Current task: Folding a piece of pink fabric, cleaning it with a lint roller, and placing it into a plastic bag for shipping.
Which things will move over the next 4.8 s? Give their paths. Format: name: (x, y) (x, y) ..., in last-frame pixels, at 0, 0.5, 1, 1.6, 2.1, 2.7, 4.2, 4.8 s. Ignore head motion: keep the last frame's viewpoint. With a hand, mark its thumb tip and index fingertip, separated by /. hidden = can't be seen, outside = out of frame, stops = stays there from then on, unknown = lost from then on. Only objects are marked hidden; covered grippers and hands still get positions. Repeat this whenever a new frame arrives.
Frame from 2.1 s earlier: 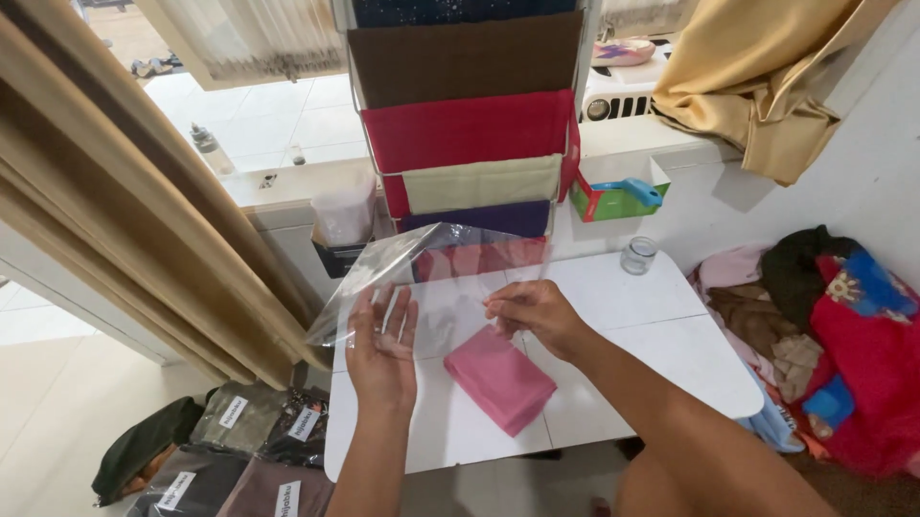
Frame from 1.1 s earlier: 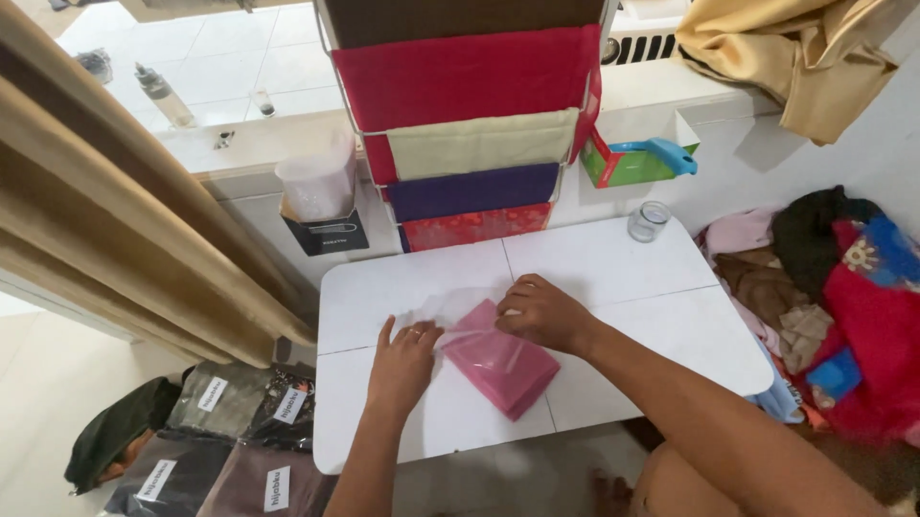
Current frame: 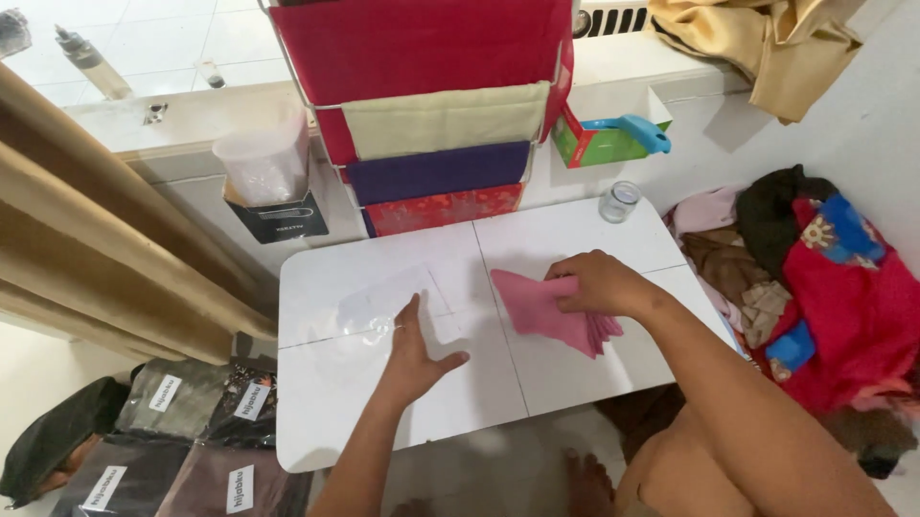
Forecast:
folded pink fabric: (553, 310) (484, 330) (473, 334) (473, 301) (455, 295) (468, 333) (546, 333) (529, 344)
clear plastic bag: (391, 307) (391, 307) (391, 307) (391, 307) (391, 307) (391, 307) (453, 342) (470, 349)
left hand: (465, 356)/(416, 298) (451, 324)/(455, 315) (433, 350)/(433, 319) (445, 343)/(428, 299) (417, 308)/(407, 293) (449, 305)/(436, 281) (470, 349)/(470, 345) (485, 350)/(487, 342)
right hand: (561, 307)/(548, 282) (510, 296)/(499, 296) (514, 317)/(500, 299) (527, 269)/(513, 272) (504, 296)/(494, 272) (457, 344)/(445, 315) (540, 346)/(531, 330) (530, 358)/(521, 339)

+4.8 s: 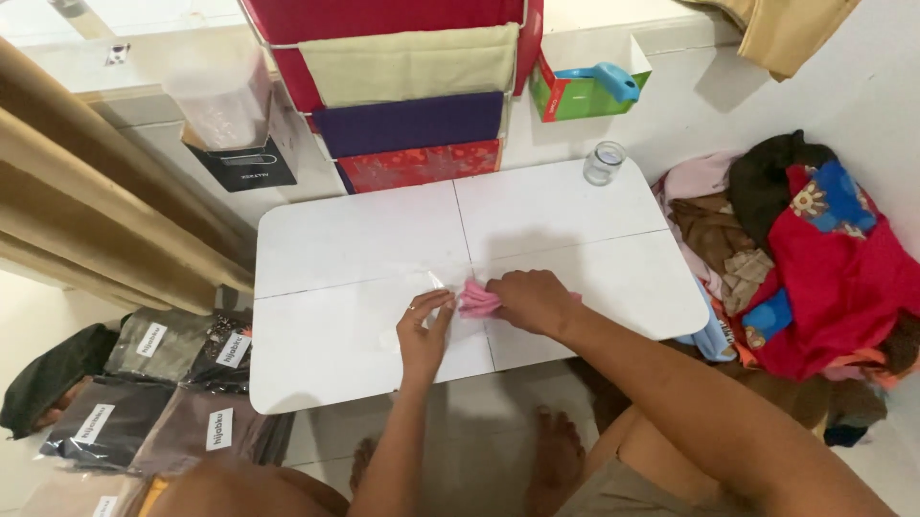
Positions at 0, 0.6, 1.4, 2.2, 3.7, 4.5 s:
folded pink fabric: (496, 300) (481, 290) (493, 338) (475, 300) (450, 289) (443, 226)
clear plastic bag: (427, 299) (425, 274) (410, 304) (397, 277) (433, 286) (443, 230)
left hand: (452, 304)/(454, 296) (426, 306)/(377, 336) (400, 336)/(451, 298) (392, 315)/(447, 283) (391, 269)/(464, 267) (428, 232)/(420, 228)
right hand: (496, 314)/(489, 295) (476, 305)/(469, 271) (467, 317)/(468, 267) (434, 397)/(435, 331) (479, 284)/(452, 272) (487, 220)/(471, 144)

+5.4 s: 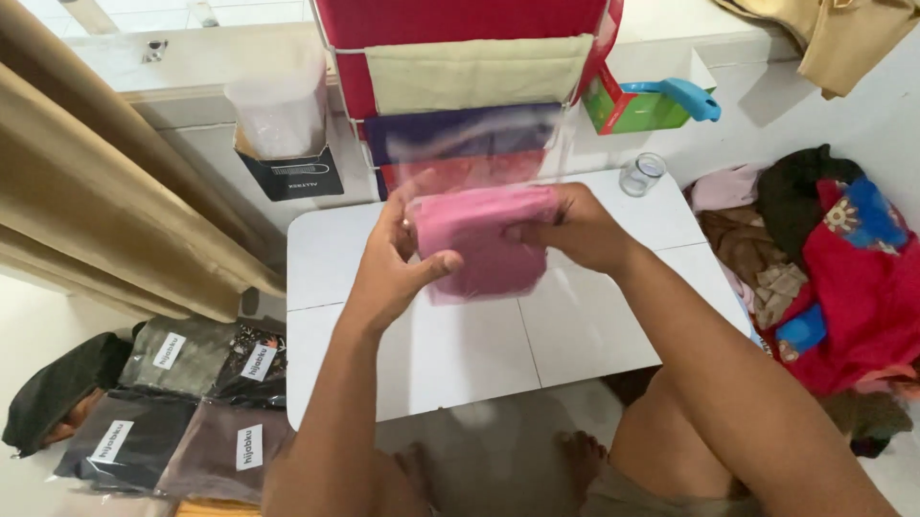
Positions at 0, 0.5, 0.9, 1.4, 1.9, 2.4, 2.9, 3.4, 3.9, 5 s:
folded pink fabric: (483, 241) (517, 262) (470, 327) (470, 327) (470, 327) (470, 327) (470, 327) (470, 327) (453, 348) (474, 314)
clear plastic bag: (480, 215) (517, 243) (481, 323) (481, 323) (481, 323) (481, 323) (481, 323) (481, 323) (462, 343) (481, 300)
white hijabku label card: hidden hidden hidden hidden (653, 171) (591, 230) (545, 293) (534, 286) (508, 298) (510, 284)
left hand: (467, 263)/(435, 179) (484, 302)/(491, 269) (457, 287)/(421, 243) (481, 337)/(504, 297) (440, 330)/(463, 304) (431, 344)/(449, 284) (437, 349)/(430, 293) (437, 340)/(425, 294) (448, 316)/(438, 310) (479, 303)/(476, 293)
right hand: (510, 235)/(500, 214) (554, 234)/(546, 221) (591, 301)/(624, 307) (677, 178)/(671, 170) (652, 169)/(660, 168) (597, 230)/(598, 220) (544, 289)/(550, 285) (528, 272)/(530, 281) (502, 294)/(512, 296) (523, 292)/(518, 283)

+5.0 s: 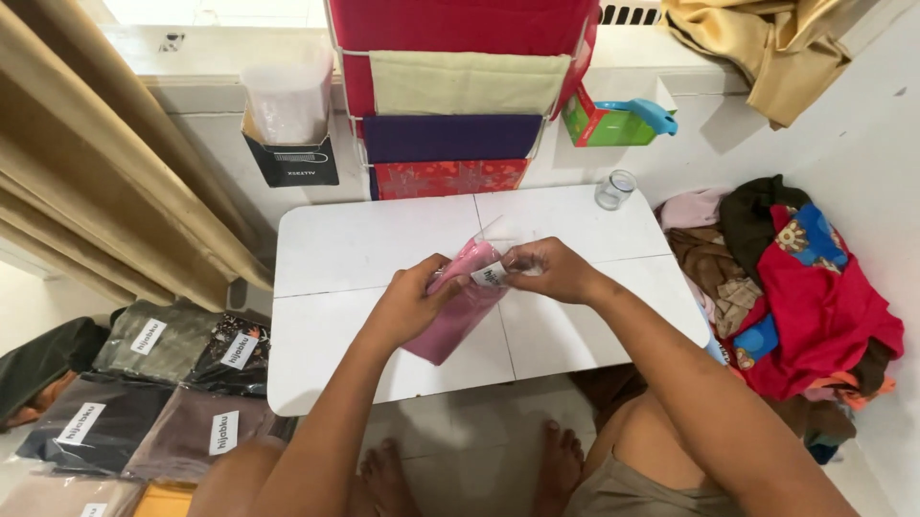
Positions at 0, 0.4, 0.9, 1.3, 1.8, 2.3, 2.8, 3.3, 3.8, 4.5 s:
folded pink fabric: (456, 303) (457, 306) (469, 304) (471, 303) (458, 305) (465, 279) (470, 288) stops
clear plastic bag: (463, 293) (466, 293) (475, 292) (479, 290) (469, 286) (464, 267) (469, 277) (471, 280) (467, 273) (468, 281)
white hijabku label card: (490, 276) (493, 290) (495, 289) (490, 295) (470, 297) (471, 276) (474, 289) (475, 288) (473, 295) (481, 293)
left hand: (461, 287)/(459, 280) (466, 295)/(460, 288) (476, 285)/(473, 283) (475, 309)/(471, 286) (451, 310)/(450, 295) (457, 282)/(451, 252) (459, 274)/(463, 259) (449, 262)/(458, 261) (439, 262)/(448, 262) (467, 303)/(455, 259)
right hand: (502, 283)/(498, 276) (500, 293)/(497, 284) (502, 295)/(498, 283) (534, 255)/(520, 235) (549, 269)/(539, 240) (507, 262)/(498, 242) (513, 267)/(504, 252) (522, 255)/(513, 253) (517, 255)/(511, 249) (517, 257)/(509, 242)

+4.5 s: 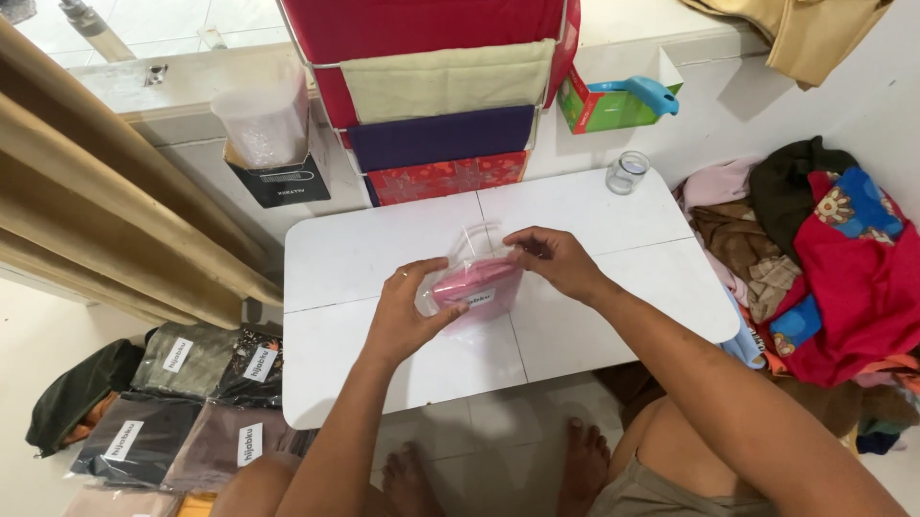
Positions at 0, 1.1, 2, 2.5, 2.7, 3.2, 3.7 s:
folded pink fabric: (476, 292) (480, 315) (483, 315) (482, 316) (479, 315) (482, 287) (456, 284)
clear plastic bag: (473, 281) (478, 314) (480, 313) (479, 315) (476, 313) (481, 285) (455, 282)
white hijabku label card: (477, 299) (459, 304) (459, 305) (459, 303) (460, 303) (480, 276) (445, 263)
left hand: (462, 310)/(447, 265) (447, 301)/(435, 307) (445, 305)/(435, 312) (445, 305)/(434, 312) (453, 303)/(438, 309) (468, 285)/(454, 278) (408, 272)/(389, 264)
right hand: (513, 258)/(505, 242) (450, 330)/(448, 287) (449, 329)/(446, 287) (449, 330)/(445, 287) (453, 319)/(448, 274) (501, 247)/(488, 225) (490, 242)/(489, 208)

